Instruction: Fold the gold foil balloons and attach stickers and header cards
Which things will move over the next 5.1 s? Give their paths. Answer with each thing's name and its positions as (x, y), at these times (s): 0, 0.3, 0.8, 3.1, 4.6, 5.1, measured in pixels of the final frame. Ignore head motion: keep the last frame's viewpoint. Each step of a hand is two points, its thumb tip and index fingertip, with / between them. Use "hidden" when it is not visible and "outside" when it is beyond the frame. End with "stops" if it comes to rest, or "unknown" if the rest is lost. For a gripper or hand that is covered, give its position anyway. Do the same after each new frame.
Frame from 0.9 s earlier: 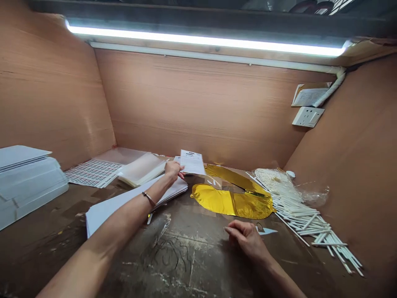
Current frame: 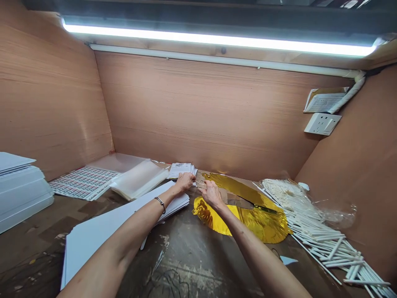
gold foil balloon: (241, 219) (241, 219) (237, 216) (261, 261) (255, 261) (257, 265)
left hand: (192, 181)/(194, 184) (192, 182)/(195, 186) outside/(219, 267) unknown
right hand: (201, 189)/(203, 184) (195, 190)/(193, 193) (265, 211)/(263, 201) outside (241, 244)/(242, 246) (242, 243)/(242, 244)

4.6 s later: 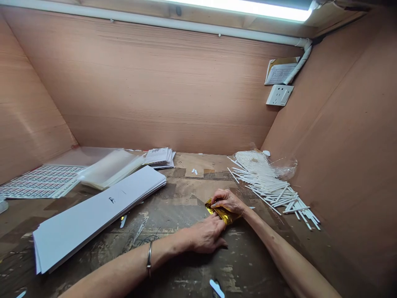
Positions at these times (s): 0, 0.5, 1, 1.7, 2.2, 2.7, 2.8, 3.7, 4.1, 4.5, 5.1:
gold foil balloon: (222, 214) (223, 217) (223, 215) (221, 210) (230, 197) (214, 213) (218, 216) (207, 210) (205, 209) (209, 211) (210, 210)
left hand: (226, 245)/(224, 233) (227, 251)/(222, 241) (225, 240)/(225, 235) (226, 235)/(231, 224) unknown
right hand: (211, 205)/(212, 207) (210, 204)/(211, 205) (208, 205)/(206, 197) (210, 198)/(207, 193) (229, 213)/(228, 206) (224, 234)/(227, 236) (225, 230)/(223, 231) (222, 216)/(216, 215) (218, 210)/(218, 209) (216, 209)/(215, 203) (217, 221)/(213, 208)

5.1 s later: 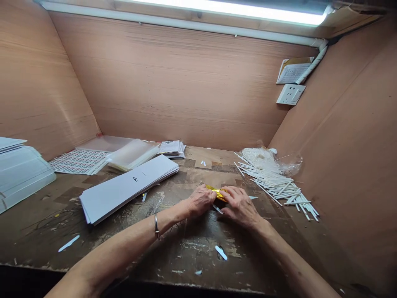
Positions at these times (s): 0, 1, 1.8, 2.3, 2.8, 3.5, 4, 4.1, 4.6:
gold foil balloon: (217, 194) (213, 208) (223, 206) (224, 206) hidden hidden hidden hidden hidden
white fold-over header card: (131, 184) (134, 180) (207, 194) (207, 197) (227, 204) (223, 205) (226, 199) (225, 192) (196, 194)
left hand: (212, 200)/(213, 200) (140, 195)/(140, 193) (187, 187)/(182, 174) (197, 184)/(199, 181) (230, 231)/(227, 203) (207, 187)/(203, 187) (228, 204)/(227, 194) (220, 200)/(223, 189) (144, 161)/(144, 161)
right hand: (223, 202)/(220, 192) (215, 203)/(216, 208) (226, 205)/(228, 207) (227, 203)/(230, 204) unknown

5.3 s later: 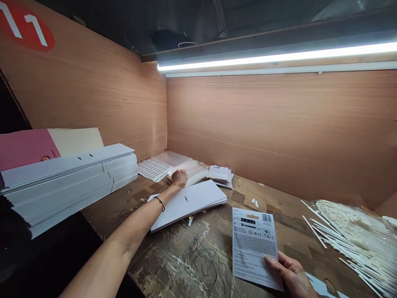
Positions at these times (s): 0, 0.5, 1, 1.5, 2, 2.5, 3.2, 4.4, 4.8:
white fold-over header card: (256, 247) (291, 234) (287, 237) (303, 224) (339, 275) outside (284, 266) (280, 251) (283, 250)
clear plastic bag: (220, 194) (258, 221) (256, 243) (262, 223) hidden hidden (275, 228) (276, 246) (278, 247)
right hand: (267, 257)/(257, 251) (298, 245)/(297, 243) (294, 246)/(293, 244) (312, 240)/(305, 232) (352, 287)/(339, 279) outside (296, 272)/(287, 267) (284, 276)/(284, 275) (289, 266)/(283, 267)

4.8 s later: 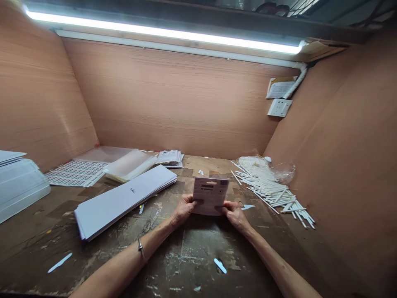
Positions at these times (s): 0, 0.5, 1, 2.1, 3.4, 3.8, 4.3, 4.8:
white fold-over header card: (210, 196) (205, 190) (205, 187) (207, 194) (207, 190) (206, 190) (205, 193) (205, 194)
clear plastic bag: (210, 196) (204, 192) (204, 188) (207, 196) (207, 192) (207, 192) (205, 194) (205, 195)
white straw: hidden hidden (260, 206) (246, 205) (223, 202) (222, 203) (222, 207) hidden
left hand: (204, 200)/(205, 199) (204, 206)/(202, 194) (208, 199)/(203, 198) (211, 218)/(212, 215) (208, 202)/(209, 202) (208, 206)/(210, 202) (209, 210)/(210, 210) (210, 212)/(209, 211)
right hand: (217, 205)/(215, 208) (265, 201)/(270, 202) (268, 217)/(268, 220) (254, 218)/(255, 210) (233, 218)/(228, 217) (231, 218)/(227, 217) (225, 212)/(222, 212) (221, 208)/(222, 203)

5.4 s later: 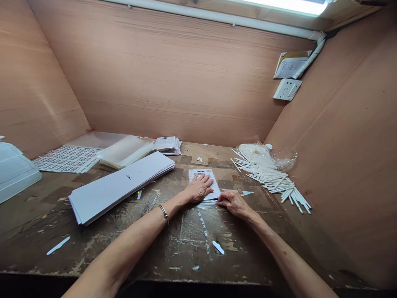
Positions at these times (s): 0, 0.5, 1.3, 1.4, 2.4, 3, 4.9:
white fold-over header card: (205, 185) (205, 184) (203, 185) (204, 184) (206, 193) (190, 154) hidden
clear plastic bag: (205, 187) (205, 187) (203, 187) (204, 187) (206, 193) (190, 154) hidden
left hand: (212, 191)/(214, 182) (213, 190)/(213, 182) (203, 204)/(206, 201) (203, 208)/(206, 203) (204, 207)/(209, 198) (198, 198)/(199, 182) (212, 200)/(214, 193)
right hand: (220, 202)/(218, 204) (220, 223)/(218, 228) (233, 198)/(221, 195) (228, 202)/(218, 200) (222, 195)/(225, 193) (196, 157)/(198, 161) (261, 284)/(262, 262)

